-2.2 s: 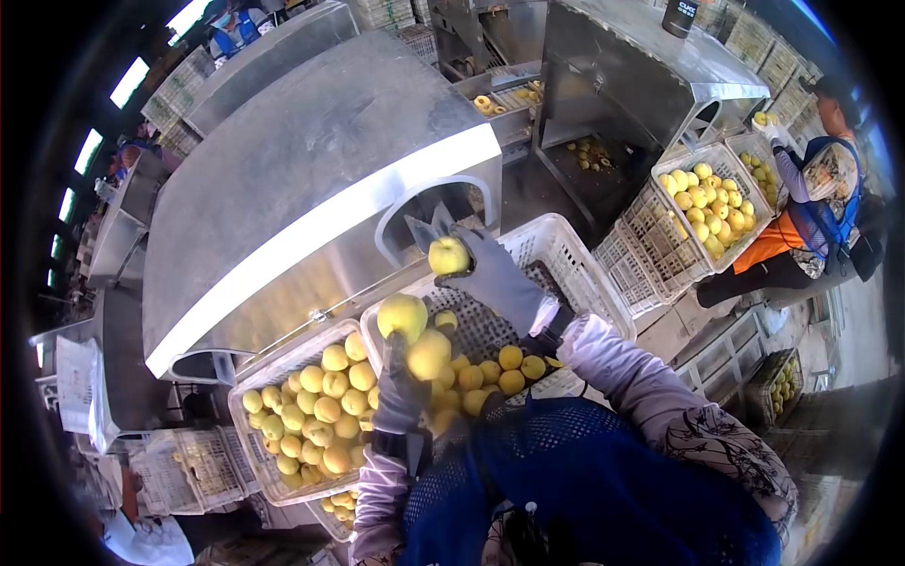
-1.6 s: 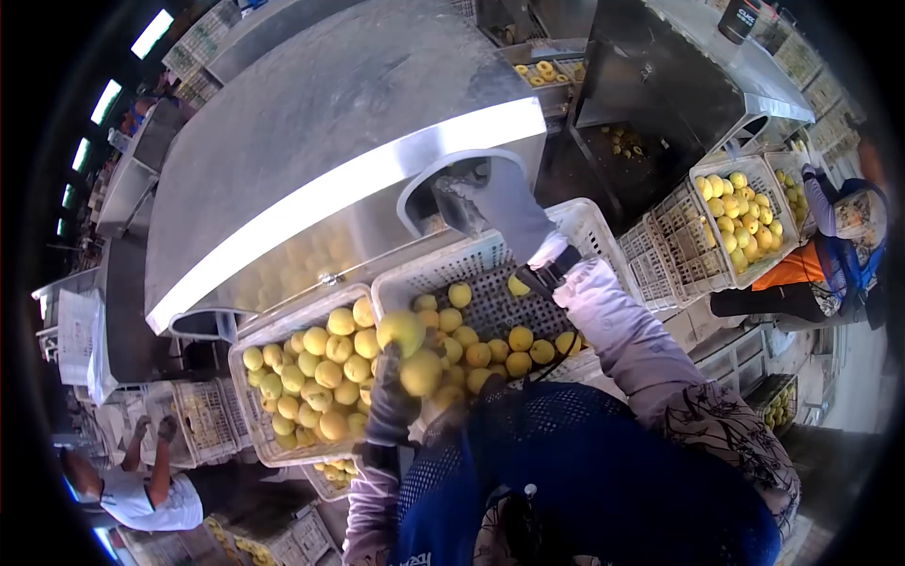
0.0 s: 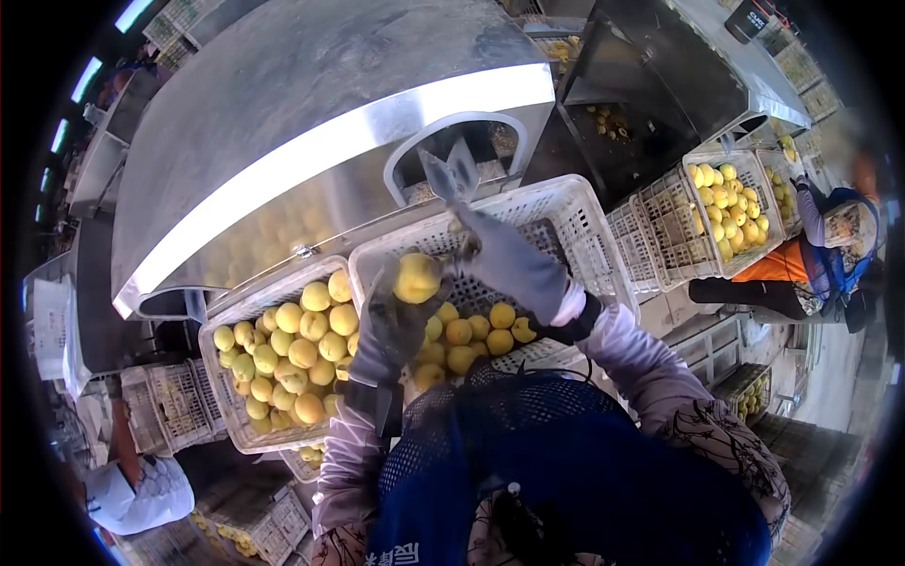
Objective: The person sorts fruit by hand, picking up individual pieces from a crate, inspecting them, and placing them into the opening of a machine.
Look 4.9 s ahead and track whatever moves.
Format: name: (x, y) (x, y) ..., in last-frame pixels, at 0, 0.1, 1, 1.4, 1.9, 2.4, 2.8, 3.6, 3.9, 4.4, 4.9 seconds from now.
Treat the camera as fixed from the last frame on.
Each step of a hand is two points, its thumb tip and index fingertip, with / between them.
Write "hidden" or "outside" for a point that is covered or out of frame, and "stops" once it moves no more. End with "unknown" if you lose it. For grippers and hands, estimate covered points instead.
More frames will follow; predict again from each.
yellow peach: (417, 277) (427, 271) (460, 227) (452, 173) hidden hidden hidden hidden hidden hidden hidden
yellow peach: (447, 272) (447, 272) (447, 272) (447, 272) (447, 272) (492, 258) (486, 264) (454, 178) (442, 149) hidden hidden
yellow peach: hidden hidden hidden hidden (444, 260) (461, 283) (461, 298) (426, 294) (412, 339) (438, 271) (450, 203)
left hand: (411, 276)/(411, 255) (425, 284)/(416, 250) (469, 255)/(436, 193) (448, 286)/(419, 241) (453, 267)/(432, 237) (470, 272)/(457, 262) (462, 268)/(466, 247) (417, 266)/(420, 249) (407, 312)/(411, 299) (431, 273)/(417, 241) (438, 259)/(402, 201)
right hand: (435, 264)/(446, 208) (442, 300)/(439, 233) (451, 256)/(468, 187) (454, 187)/(460, 144) (482, 243)/(488, 206) (494, 265)/(493, 242) (494, 289)/(493, 229) (446, 191)/(465, 148) (430, 158)/(452, 130) (448, 292)/(438, 235) (444, 228)/(454, 167)

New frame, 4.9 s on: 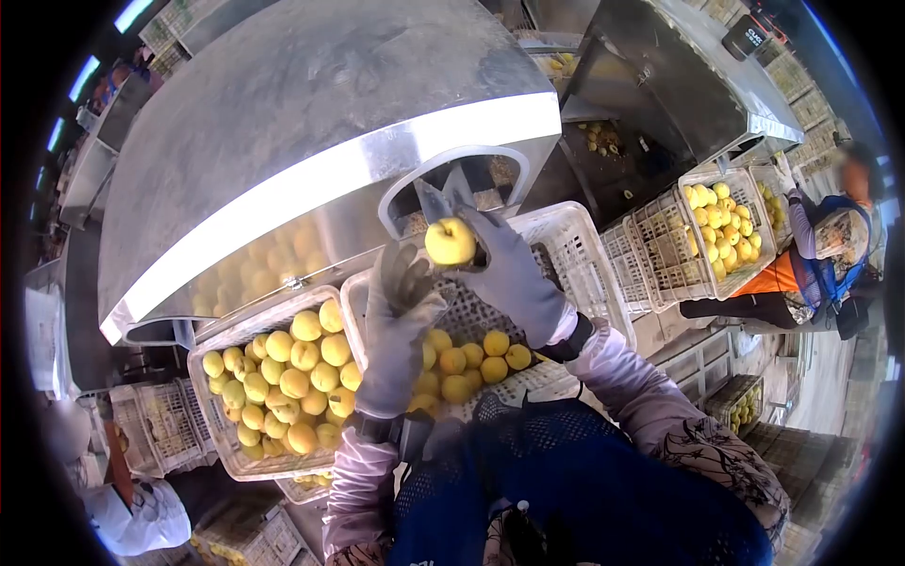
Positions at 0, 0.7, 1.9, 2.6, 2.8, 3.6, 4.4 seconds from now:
creased yellow peach: hidden hidden (498, 304) (441, 168) hidden hidden hidden
yellow peach: hidden (396, 303) (451, 295) (366, 372) (377, 350) (452, 287) hidden
yellow peach: hidden (422, 319) (457, 340) (382, 411) (390, 395) (436, 351) (406, 358)
left hand: (437, 300)/(399, 237) (434, 321)/(403, 297) (437, 302)/(456, 287) (355, 375)/(378, 361) (381, 373)/(385, 343) (428, 307)/(420, 263) (405, 333)/(405, 300)
right hand: (443, 268)/(454, 202) (504, 305)/(503, 273) (489, 328)/(492, 273) (419, 180)/(451, 156) (424, 206)/(451, 168) (448, 320)/(455, 233) (442, 169)/(461, 165)

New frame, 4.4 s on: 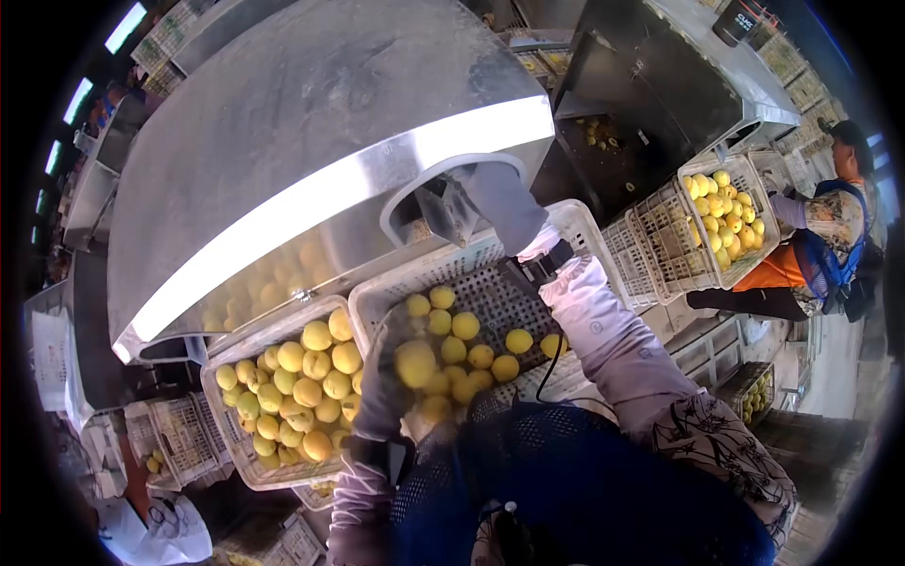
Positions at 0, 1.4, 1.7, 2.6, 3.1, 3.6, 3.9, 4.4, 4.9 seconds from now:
blemished yellow peach: hidden hidden hidden (508, 300) (478, 327) (473, 344) (469, 347) (458, 267) (435, 186)
orange-tinted peach: hidden hidden hidden hidden (435, 314) (420, 290) (420, 296) (406, 292) (412, 326)
yellow peach: hidden hidden hidden (442, 330) (428, 349) (403, 329) (404, 335) (394, 333) (400, 361)
left hand: (412, 339)/(410, 307) (418, 323)/(432, 318) (456, 316)/(427, 286) (446, 323)/(437, 299) (406, 329)/(424, 292) (358, 307)/(399, 286) (361, 317)/(401, 281) (352, 314)/(381, 278) (366, 344)/(401, 332)
right hand: (440, 177)/(458, 172) (425, 188)/(443, 169) (519, 300)/(521, 267) (522, 275)/(501, 288) (506, 321)/(480, 295) (494, 363)/(462, 307) (481, 378)/(458, 307) (452, 296)/(462, 228) (414, 195)/(445, 172)

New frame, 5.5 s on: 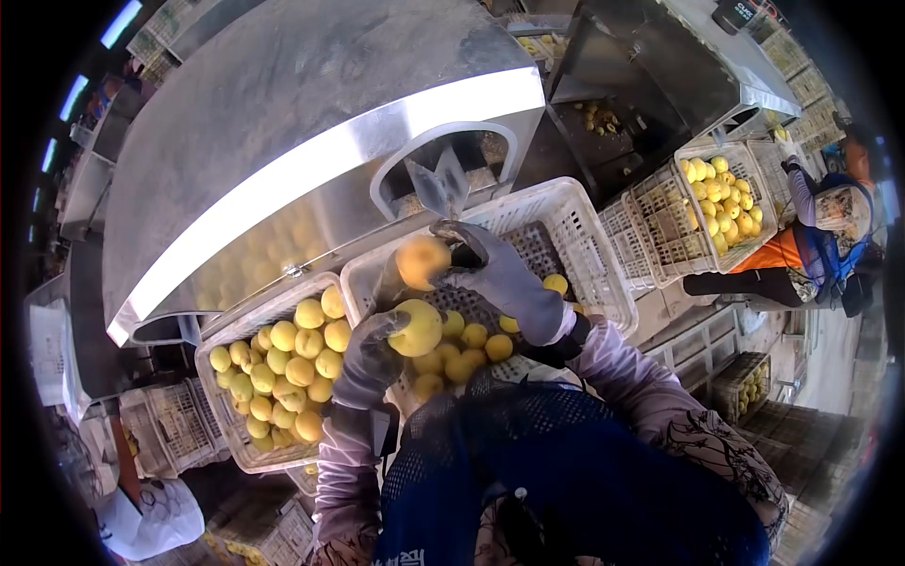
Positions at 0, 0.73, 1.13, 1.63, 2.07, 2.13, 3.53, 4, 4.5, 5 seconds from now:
orange-tinted peach: (423, 262) (435, 157) hidden hidden hidden hidden hidden hidden hidden hidden
yellow peach: (414, 327) (418, 333) (429, 274) (451, 203) hidden hidden hidden hidden hidden hidden
yellow peach: hidden hidden hidden hidden hidden hidden (514, 273) (463, 291) (458, 195) hidden
yellow peach: hidden hidden hidden hidden hidden hidden (458, 277) (395, 287) (400, 277) (383, 308)
yellow peach: hidden hidden hidden hidden hidden hidden (454, 322) (406, 340) (412, 324) (394, 355)
left hand: (402, 329)/(401, 279) (403, 318)/(408, 284) (420, 287)/(417, 257) (397, 254)/(419, 245) (408, 303)/(413, 291) (418, 293)/(417, 285) (429, 272)/(472, 277) (354, 296)/(406, 275) (372, 281)/(411, 267) (396, 337)/(387, 300)
right hand: (434, 283)/(433, 226) (416, 166)/(437, 137) (439, 296)/(435, 227) (439, 233)/(458, 180) (403, 165)/(425, 149) (414, 177)/(431, 154) (520, 285)/(512, 242) (476, 314)/(466, 241) (443, 221)/(466, 172) (416, 165)/(434, 141)

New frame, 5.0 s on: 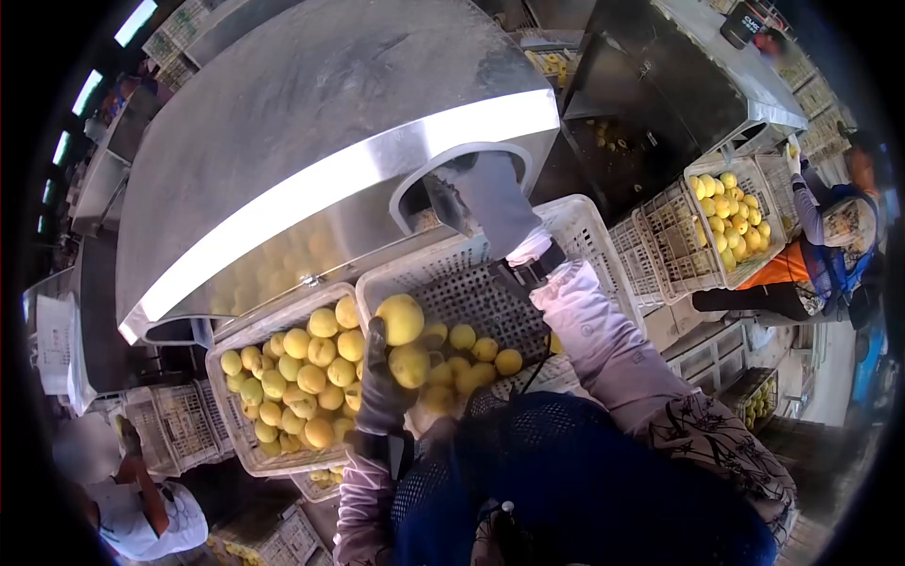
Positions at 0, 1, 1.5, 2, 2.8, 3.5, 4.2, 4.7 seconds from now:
yellow peach: (399, 320) (472, 238) (455, 164) hidden hidden hidden hidden hidden
yellow peach: (409, 365) (465, 327) (423, 362) (449, 295) (457, 284) (463, 212) hidden hidden
left hand: (412, 348)/(402, 311) (478, 297)/(451, 248) (418, 340)/(409, 306) (443, 306)/(436, 266) (464, 311)/(428, 238) (435, 280)/(432, 260) (483, 334)/(464, 304) (496, 359)/(495, 323)
right hand: (434, 182)/(451, 159) (456, 267)/(477, 204) (435, 176)/(456, 158) (455, 323)/(466, 256) (477, 287)/(459, 249) (451, 235)/(470, 190) (512, 276)/(524, 251) (528, 344)/(537, 337)

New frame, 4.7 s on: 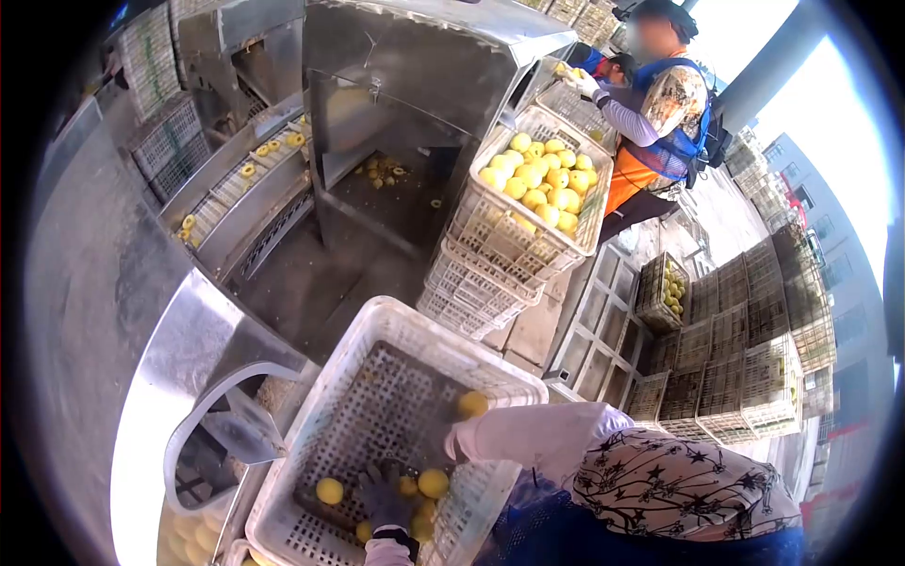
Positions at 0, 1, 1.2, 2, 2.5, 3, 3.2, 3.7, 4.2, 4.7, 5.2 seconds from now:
yellow peach with red blush: hidden (360, 474) (352, 502) (230, 428) hidden hidden hidden hidden hidden hidden hidden
creased yellow peach: hidden (312, 499) (313, 504) outside outside outside (294, 525) (230, 418) hidden hidden hidden
yellow peach: hidden (357, 523) (362, 529) outside outside outside outside outside (303, 545) (287, 503) (215, 408)
left hand: (418, 490)/(389, 459) (311, 513)/(326, 480) (351, 516)/(291, 505) outside/(292, 562) outside/(298, 551) (289, 560)/(276, 544) (282, 542)/(275, 535) (291, 554)/(289, 539) (300, 543)/(277, 517) (305, 526)/(271, 493) (323, 510)/(316, 500)
right hand: (434, 453)/(437, 437) (366, 462)/(344, 449) (346, 478)/(315, 452) (230, 453)/(225, 400) outside/(271, 531) outside/(282, 529) (323, 557)/(258, 503) (229, 444)/(224, 389) (332, 556)/(275, 507) (306, 524)/(263, 465) (215, 447)/(208, 390)

